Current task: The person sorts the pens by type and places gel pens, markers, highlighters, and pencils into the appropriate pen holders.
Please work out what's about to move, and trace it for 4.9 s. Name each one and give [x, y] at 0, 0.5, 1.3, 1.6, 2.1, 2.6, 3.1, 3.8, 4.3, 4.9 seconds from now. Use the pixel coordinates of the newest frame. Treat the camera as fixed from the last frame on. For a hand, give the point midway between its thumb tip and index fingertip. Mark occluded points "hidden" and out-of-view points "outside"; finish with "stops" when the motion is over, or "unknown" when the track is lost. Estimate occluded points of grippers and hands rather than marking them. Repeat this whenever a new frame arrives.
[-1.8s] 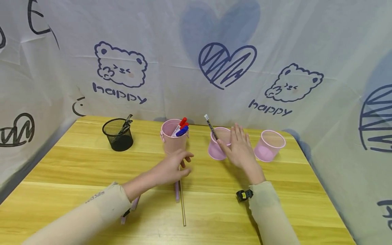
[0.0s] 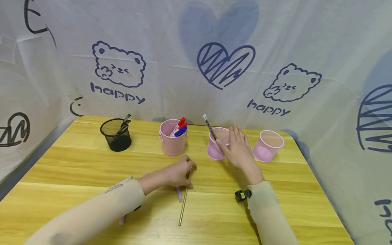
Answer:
gold pencil with white eraser: [184, 198] [180, 197] [187, 195] [193, 186] [201, 162] [204, 136] [206, 119] [211, 129] [214, 135] [215, 137]
left hand: [194, 174] [193, 174] [195, 168] [199, 158] [202, 134] [199, 111] [196, 98] [203, 108] [207, 117] [207, 122]

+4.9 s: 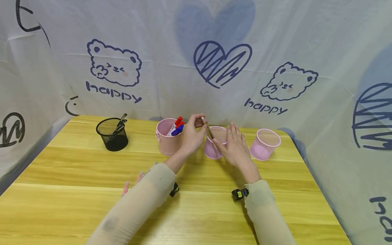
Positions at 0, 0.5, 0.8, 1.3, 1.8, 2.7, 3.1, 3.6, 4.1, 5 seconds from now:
purple highlighter with pink cap: [150, 189] [150, 189] [150, 189] [150, 189] [150, 189] [150, 189] [150, 189] [150, 189] [152, 186] [154, 181]
left hand: [204, 121] [201, 119] [202, 118] [201, 118] [186, 118] [155, 135] [154, 158] [157, 171] [157, 176] [162, 166]
right hand: [219, 132] [223, 128] [234, 123] [255, 125] [270, 131] [268, 134] stops

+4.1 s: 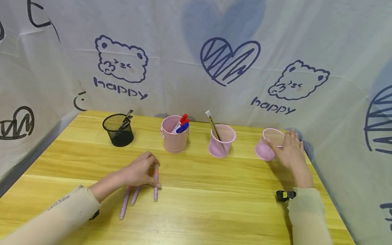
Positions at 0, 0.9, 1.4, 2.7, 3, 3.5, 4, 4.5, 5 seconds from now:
purple highlighter with pink cap: [156, 184] [158, 178] [177, 167] [249, 122] [257, 126] [264, 133] [263, 143] stops
left hand: [161, 173] [166, 163] [182, 153] [245, 115] [250, 117] [259, 125] [257, 133] [256, 131] [255, 124]

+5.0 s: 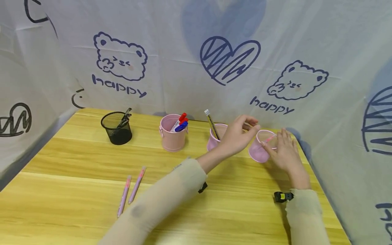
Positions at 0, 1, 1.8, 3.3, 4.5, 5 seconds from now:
purple highlighter with pink cap: [137, 186] [137, 186] [137, 186] [136, 183] [154, 168] [180, 155]
left hand: [254, 124] [200, 135] [157, 160] [148, 174] [162, 154] [183, 143]

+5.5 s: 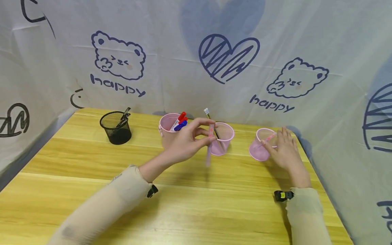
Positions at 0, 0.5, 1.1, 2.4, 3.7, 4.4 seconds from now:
purple highlighter with pink cap: [210, 145] [237, 136] [251, 120] [263, 141] stops
left hand: [212, 131] [238, 123] [250, 111] [259, 130] [245, 121] [188, 119]

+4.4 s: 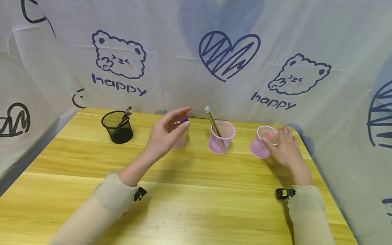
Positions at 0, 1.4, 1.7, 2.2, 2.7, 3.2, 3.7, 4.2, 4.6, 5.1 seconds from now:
purple highlighter with pink cap: [132, 184] [132, 184] [132, 184] [130, 192] [131, 189] [132, 187] [136, 185] [152, 181] [168, 172] [191, 162]
left hand: [189, 117] [136, 165] [138, 171] [138, 177] [137, 177] [137, 174] [140, 170] [152, 165] [166, 160] [186, 152]

